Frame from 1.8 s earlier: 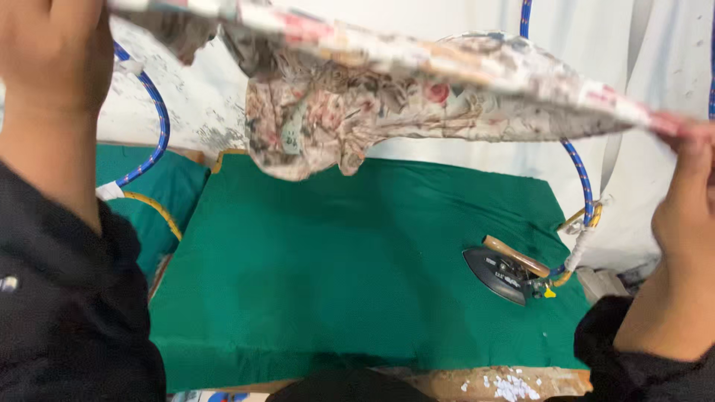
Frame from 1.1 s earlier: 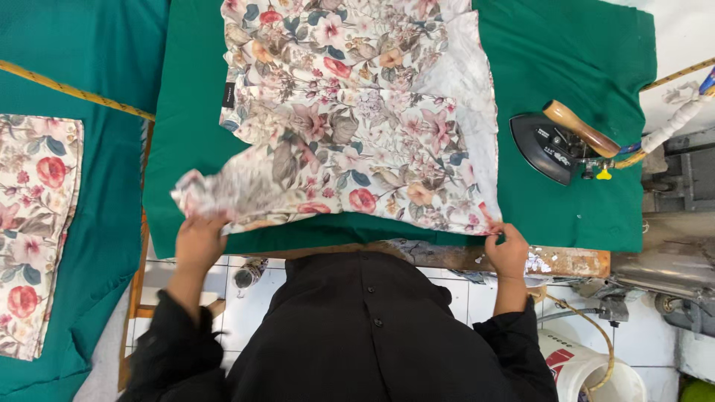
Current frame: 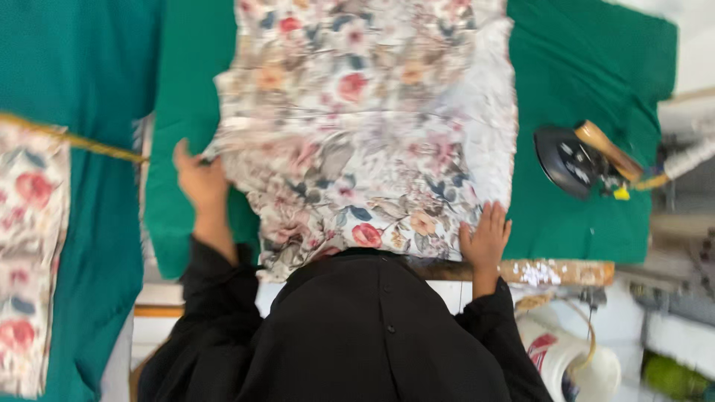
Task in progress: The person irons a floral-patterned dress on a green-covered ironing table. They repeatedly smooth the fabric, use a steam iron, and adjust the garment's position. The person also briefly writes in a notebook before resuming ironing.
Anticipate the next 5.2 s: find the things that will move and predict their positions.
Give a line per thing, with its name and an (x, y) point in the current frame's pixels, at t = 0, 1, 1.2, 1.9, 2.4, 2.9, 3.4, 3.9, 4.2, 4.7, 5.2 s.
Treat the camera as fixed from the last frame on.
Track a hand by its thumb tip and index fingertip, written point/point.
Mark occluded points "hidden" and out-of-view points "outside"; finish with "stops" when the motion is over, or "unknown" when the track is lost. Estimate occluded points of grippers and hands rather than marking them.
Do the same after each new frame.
floral-patterned shirt: (369, 123) (353, 114) (345, 107) (367, 118) (347, 119) (365, 111) (365, 94) (355, 90) (355, 86) (360, 106) (361, 110)
black steam iron with wooden handle: (581, 160) (581, 160) (581, 160) (581, 160) (564, 147) (550, 149) (315, 162) (263, 169) (326, 131) (488, 128) (360, 218)
left hand: (222, 151)/(194, 136) (411, 150)/(414, 141) (431, 123)/(434, 113) (361, 160)/(354, 148) (256, 216)/(227, 209) (252, 185)/(235, 189) (260, 186)/(261, 187) (273, 224)/(264, 215) (286, 194)/(262, 168) (306, 254)/(291, 242) (280, 210)/(264, 192)
right hand: (463, 221)/(490, 199) (466, 255)/(475, 252) (457, 254)/(465, 254) (465, 218)/(476, 198) (569, 141)/(602, 119) (549, 139)/(556, 140) (332, 146)/(337, 134) (276, 141)/(275, 128) (337, 108)/(343, 97) (476, 111)/(488, 104) (379, 203)/(370, 187)

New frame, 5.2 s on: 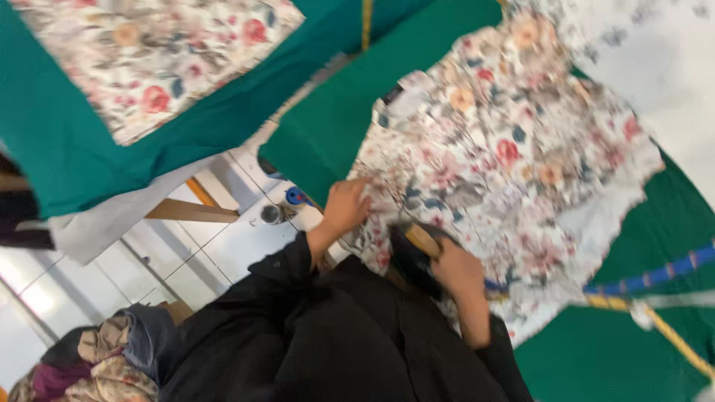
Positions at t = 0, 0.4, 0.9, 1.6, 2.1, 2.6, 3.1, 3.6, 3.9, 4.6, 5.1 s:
floral-patterned shirt: (492, 184) (479, 195) (451, 190) (468, 184) (487, 195) (438, 212) (430, 194) (420, 194) (438, 206) (419, 186) (416, 194)
black steam iron with wooden handle: (422, 257) (479, 335) (570, 295) (637, 307) (659, 335) (659, 335) (659, 335) (631, 309) (494, 337) (433, 207) (532, 275)
left hand: (369, 201)/(372, 180) (369, 274)/(384, 259) (385, 293)/(394, 262) (384, 244)/(386, 237) (350, 187)/(344, 177) (403, 234)/(410, 218) (403, 207)/(403, 186) (347, 159)/(329, 139) (366, 152)/(346, 133) (339, 128)/(335, 123) (334, 118)/(335, 113)
right hand: (438, 261)/(441, 244) (489, 346)/(498, 328) (575, 301)/(581, 292) (638, 301)/(672, 301) (494, 359)/(506, 365) (471, 368)/(500, 370) (550, 354)/(554, 347) (631, 305)/(654, 297) (505, 353)/(507, 335) (439, 210)/(437, 205) (542, 279)/(554, 278)

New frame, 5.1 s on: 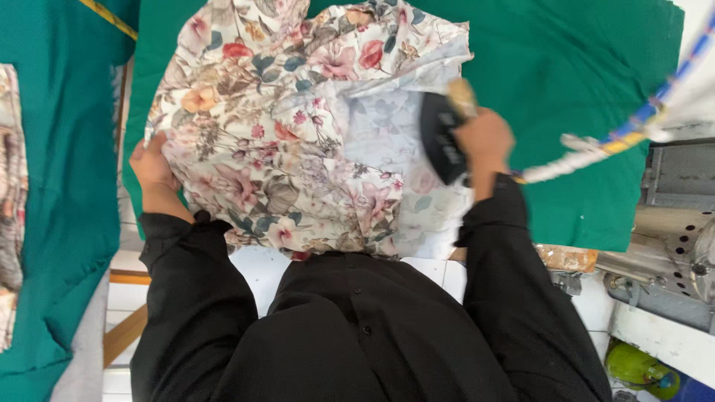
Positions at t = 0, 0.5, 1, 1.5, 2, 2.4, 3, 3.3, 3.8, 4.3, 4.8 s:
floral-patterned shirt: (307, 134) (310, 137) (302, 136) (296, 140) (292, 131) (299, 154) (300, 138) (289, 150) (294, 157) (294, 163) (310, 151)
black steam iron with wooden handle: (449, 132) (482, 201) (450, 109) (458, 215) (552, 103) (552, 103) (552, 103) (533, 93) (476, 181) (456, 98) (429, 185)
left hand: (161, 127)/(159, 121) (192, 159)/(181, 150) (178, 161)/(167, 153) (171, 157)/(159, 151) (179, 159)/(153, 149) (175, 204)/(153, 190) (338, 195)/(327, 168) (236, 205)/(224, 196) (163, 171)/(95, 165) (138, 185)/(133, 186) (196, 156)/(179, 160)
right hand: (460, 127)/(470, 117) (500, 206)/(497, 190) (466, 95)/(468, 87) (479, 216)/(474, 194) (471, 153)/(492, 132) (453, 284)/(449, 277) (495, 190)/(501, 178) (545, 97)/(570, 60) (497, 181)/(497, 171) (475, 89)/(483, 84) (452, 182)/(446, 161)

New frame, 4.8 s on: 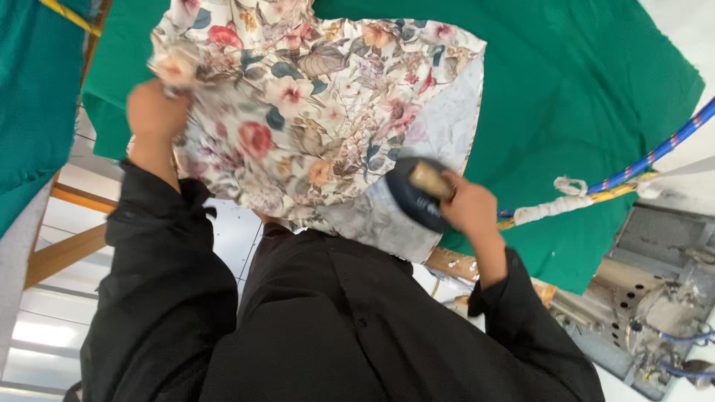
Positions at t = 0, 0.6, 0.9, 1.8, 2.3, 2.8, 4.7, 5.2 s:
floral-patterned shirt: (313, 123) (289, 117) (285, 122) (314, 123) (321, 129) (317, 130) (359, 170) (357, 111)
black steam iron with wooden handle: (425, 191) (273, 84) (259, 46) (580, 136) (582, 145) stops
left hand: (189, 95)/(169, 94) (176, 79)/(176, 78) (177, 82)/(173, 84) (290, 150)/(256, 116) (325, 186)/(328, 173) (243, 155)/(241, 135) unknown
right hand: (448, 193)/(447, 171) (303, 96)/(299, 82) (294, 69)/(299, 64) (540, 143)/(561, 131) (466, 159)/(471, 152) (445, 143)/(449, 145) outside (532, 82)/(528, 76)

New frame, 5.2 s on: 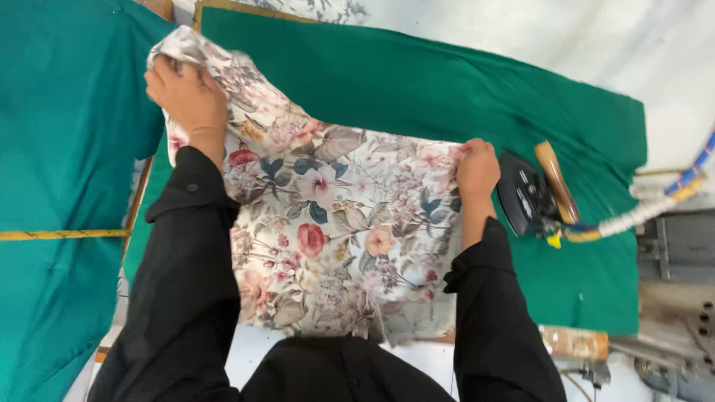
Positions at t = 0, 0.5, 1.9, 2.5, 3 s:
floral-patterned shirt: (330, 218) (323, 230) (314, 218) (297, 223) (293, 224)
black steam iron with wooden handle: (534, 192) (534, 192) (534, 192) (528, 195) (466, 282)
left hand: (204, 73)/(196, 69) (219, 101)/(218, 95) (273, 250)/(267, 219) (417, 321)/(427, 297) (430, 197)/(447, 186)
right hand: (473, 152)/(467, 148) (450, 158)/(445, 155) (421, 270)/(431, 263) (532, 187)/(566, 160) (484, 287)/(479, 278)

